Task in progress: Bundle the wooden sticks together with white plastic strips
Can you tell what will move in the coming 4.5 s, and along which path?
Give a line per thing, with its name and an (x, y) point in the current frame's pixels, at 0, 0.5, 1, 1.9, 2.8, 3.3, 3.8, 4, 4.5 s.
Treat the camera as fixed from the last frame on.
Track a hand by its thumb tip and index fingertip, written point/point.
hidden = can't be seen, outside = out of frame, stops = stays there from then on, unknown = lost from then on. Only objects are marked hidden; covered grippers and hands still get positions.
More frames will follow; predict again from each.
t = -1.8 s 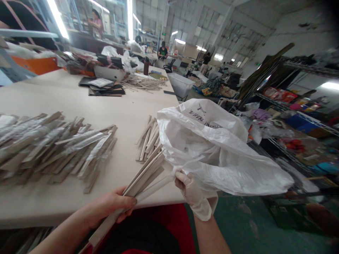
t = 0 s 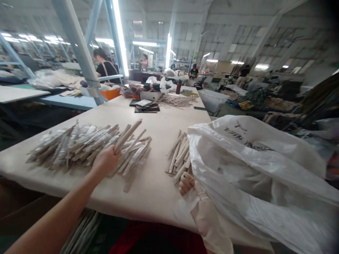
bunch of wooden sticks: (169, 186) (173, 187) (165, 194) (167, 192) (166, 187) (130, 166) (156, 171) (169, 173) (200, 176)
white plastic strip: hidden hidden hidden hidden hidden hidden hidden (235, 185) (194, 223)
right hand: (195, 179)/(188, 174) (198, 184)/(189, 180) (207, 181)/(200, 187) (194, 184)/(192, 194) (187, 184)/(174, 185) (189, 187)/(180, 181) (238, 182)/(238, 182) (237, 180)/(236, 183) (199, 203)/(198, 207)

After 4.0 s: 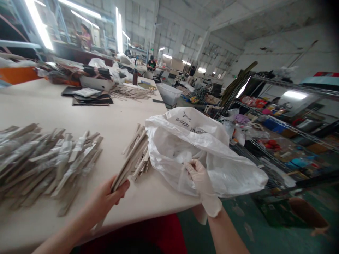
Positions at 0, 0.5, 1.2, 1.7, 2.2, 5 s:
bunch of wooden sticks: (122, 176) (156, 169) (119, 195) (127, 209) (129, 203) (164, 176)
white plastic strip: (184, 168) (151, 217) (169, 186) (170, 181) (154, 192) hidden
left hand: (131, 183)/(126, 190) (162, 181)/(161, 176) (126, 202)/(128, 205) (137, 213)/(136, 226) (140, 209)/(133, 217) (173, 178)/(169, 179)
right hand: (185, 164)/(185, 167) (154, 196)/(155, 199) (173, 175)/(174, 187) (173, 171)/(174, 183) (154, 187)/(154, 189) unknown

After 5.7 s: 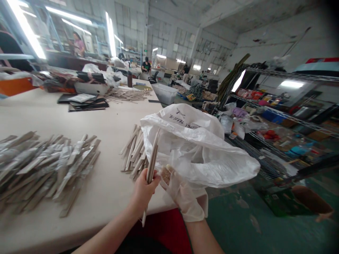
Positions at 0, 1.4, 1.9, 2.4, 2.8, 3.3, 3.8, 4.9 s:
bunch of wooden sticks: (150, 174) (163, 182) (177, 166) (181, 168) (184, 169) (181, 170) (178, 179) (179, 199)
bunch of white plastic strips: (169, 181) hidden (195, 203) (208, 216) (207, 213) (207, 213) (191, 206) hidden
left hand: (159, 176)/(155, 175) (170, 184)/(168, 185) (185, 166)/(183, 165) unknown

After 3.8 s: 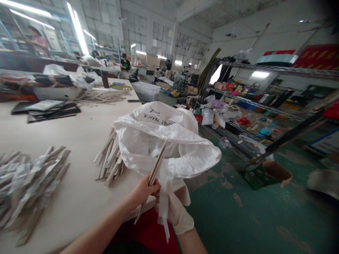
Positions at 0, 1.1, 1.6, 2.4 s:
bunch of wooden sticks: (152, 179) (149, 200) (129, 166) (119, 167)
bunch of white plastic strips: (164, 203) hidden (138, 211) (141, 212)
left hand: (160, 186)/(156, 184) (128, 192)/(134, 195) (128, 181)/(131, 179) (128, 171)/(128, 171)

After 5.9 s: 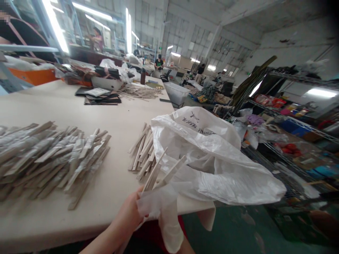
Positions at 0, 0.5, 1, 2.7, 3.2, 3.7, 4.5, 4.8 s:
bunch of wooden sticks: (150, 185) (106, 189) (46, 146) (157, 176) (158, 174) (157, 173) (195, 209) (186, 203)
bunch of white plastic strips: hidden hidden (150, 207) hidden hidden (254, 231) (212, 218) (205, 216)
left hand: (152, 205)/(150, 202) (113, 189)/(111, 197) (50, 159)/(48, 163) (150, 185)/(150, 186) (151, 185)/(152, 184) (158, 182)/(157, 189) (199, 220)/(193, 230) (187, 211)/(182, 222)

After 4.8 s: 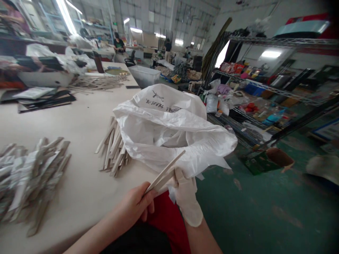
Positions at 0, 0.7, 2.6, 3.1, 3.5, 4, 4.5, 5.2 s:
bunch of wooden sticks: (155, 185) (149, 187) (100, 198) outside (126, 192) (114, 173) (153, 175) (184, 187)
bunch of white plastic strips: (174, 189) (165, 188) (119, 209) (129, 202) (126, 212) (120, 231) (155, 196) (222, 187)
left hand: (156, 192)/(153, 203) (148, 194)/(144, 207) (100, 206)/(97, 219) outside (120, 204)/(121, 205) (117, 182)/(120, 186) (153, 187)/(148, 195) (178, 192)/(174, 188)
right hand: (177, 166)/(178, 177) (169, 163)/(169, 174) (122, 183)/(120, 186) (130, 183)/(126, 183) unknown

